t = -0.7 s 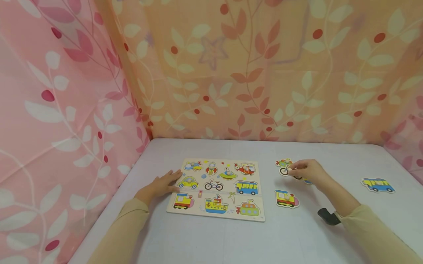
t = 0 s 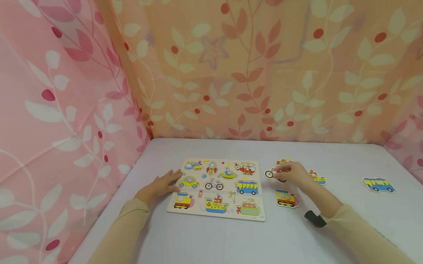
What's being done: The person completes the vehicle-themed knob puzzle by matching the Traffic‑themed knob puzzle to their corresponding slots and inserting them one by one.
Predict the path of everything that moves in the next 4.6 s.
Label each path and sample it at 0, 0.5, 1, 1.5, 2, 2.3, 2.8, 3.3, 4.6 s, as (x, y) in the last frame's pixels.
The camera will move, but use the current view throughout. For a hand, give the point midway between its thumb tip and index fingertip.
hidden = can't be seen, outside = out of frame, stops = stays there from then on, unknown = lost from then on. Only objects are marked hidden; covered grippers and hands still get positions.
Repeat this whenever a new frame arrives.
bicycle puzzle piece: (276, 175) (262, 177) (251, 179) (240, 182) (232, 181) (226, 181) (218, 183) (213, 184) (214, 184)
right hand: (272, 175) (259, 176) (248, 178) (238, 182) (229, 181) (223, 181) (215, 184) (211, 185) (282, 175)

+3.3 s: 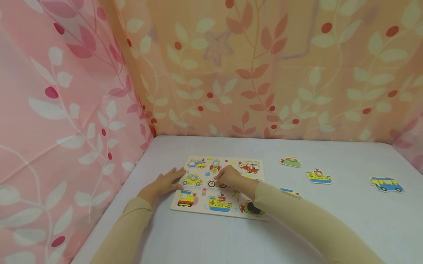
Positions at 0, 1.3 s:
right hand: (214, 183) (287, 174)

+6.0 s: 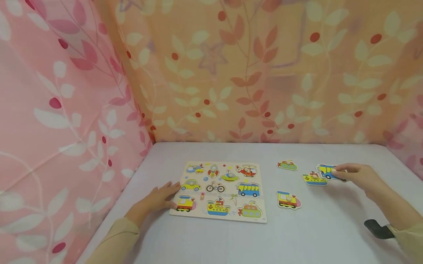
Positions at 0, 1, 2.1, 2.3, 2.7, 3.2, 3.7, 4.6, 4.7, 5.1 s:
blue bus puzzle piece: hidden (283, 177) (259, 185) (255, 186) (249, 189) stops

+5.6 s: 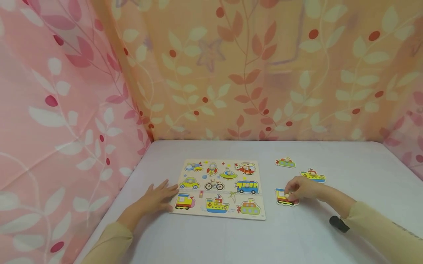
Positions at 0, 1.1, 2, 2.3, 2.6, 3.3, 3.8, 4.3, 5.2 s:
red and yellow train puzzle piece: (287, 197) (253, 189) (221, 191) (214, 193) (208, 195) (191, 203) (186, 202) stops
left hand: (175, 201) (178, 191) stops
right hand: (286, 199) (253, 191) (220, 193) (213, 194) (206, 196) (190, 204) (185, 203) (183, 203) (207, 193)

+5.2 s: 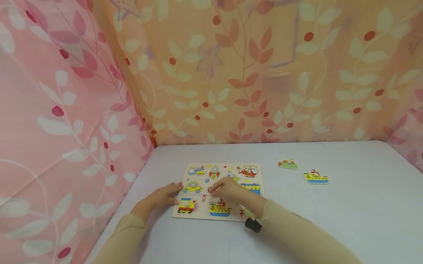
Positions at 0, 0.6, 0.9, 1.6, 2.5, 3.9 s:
right hand: (208, 196) (239, 191) (249, 189) (278, 179) (312, 169) (312, 176)

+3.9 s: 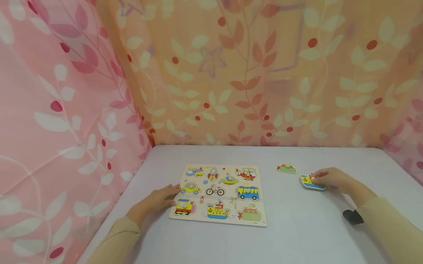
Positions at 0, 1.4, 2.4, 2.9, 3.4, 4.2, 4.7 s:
yellow and blue ship puzzle piece: (313, 182) (274, 194) (245, 198) (231, 201) (220, 206) (217, 210) (217, 209)
right hand: (310, 180) (271, 193) (243, 197) (228, 201) (217, 206) (216, 207) (224, 211)

